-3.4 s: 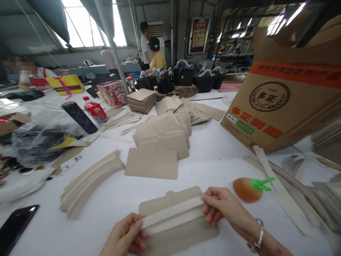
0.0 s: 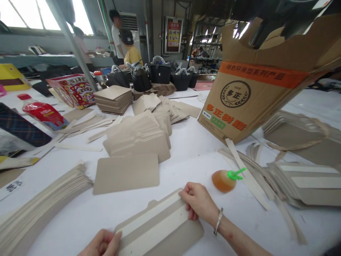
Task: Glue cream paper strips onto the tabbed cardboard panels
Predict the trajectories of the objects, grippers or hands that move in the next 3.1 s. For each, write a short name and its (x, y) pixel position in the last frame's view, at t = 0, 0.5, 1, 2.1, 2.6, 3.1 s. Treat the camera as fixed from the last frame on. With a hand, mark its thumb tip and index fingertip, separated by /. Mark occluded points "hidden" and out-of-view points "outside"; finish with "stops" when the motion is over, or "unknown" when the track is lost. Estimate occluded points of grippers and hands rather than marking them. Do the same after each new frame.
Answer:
cream paper strip: (149, 215) (154, 211) (152, 208) hidden hidden hidden
rounded rectangular cardboard panel: (127, 174) (127, 174) (128, 176) (161, 237) (158, 236) (157, 238)
right hand: (181, 192)/(183, 198) (182, 195)/(178, 204) (161, 169)/(161, 171) (189, 204)/(195, 210) (191, 203)/(195, 210) (228, 193)/(236, 177)

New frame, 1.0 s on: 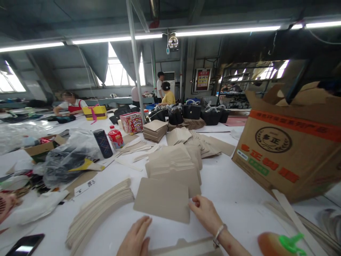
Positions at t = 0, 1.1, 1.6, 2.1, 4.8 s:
rounded rectangular cardboard panel: (163, 199) outside outside outside outside
amber glue bottle with green nozzle: (277, 247) (277, 247) (277, 247) (277, 247) outside
left hand: (143, 230)/(148, 212) outside unknown
right hand: (192, 203)/(192, 206) outside outside outside/(297, 251) outside

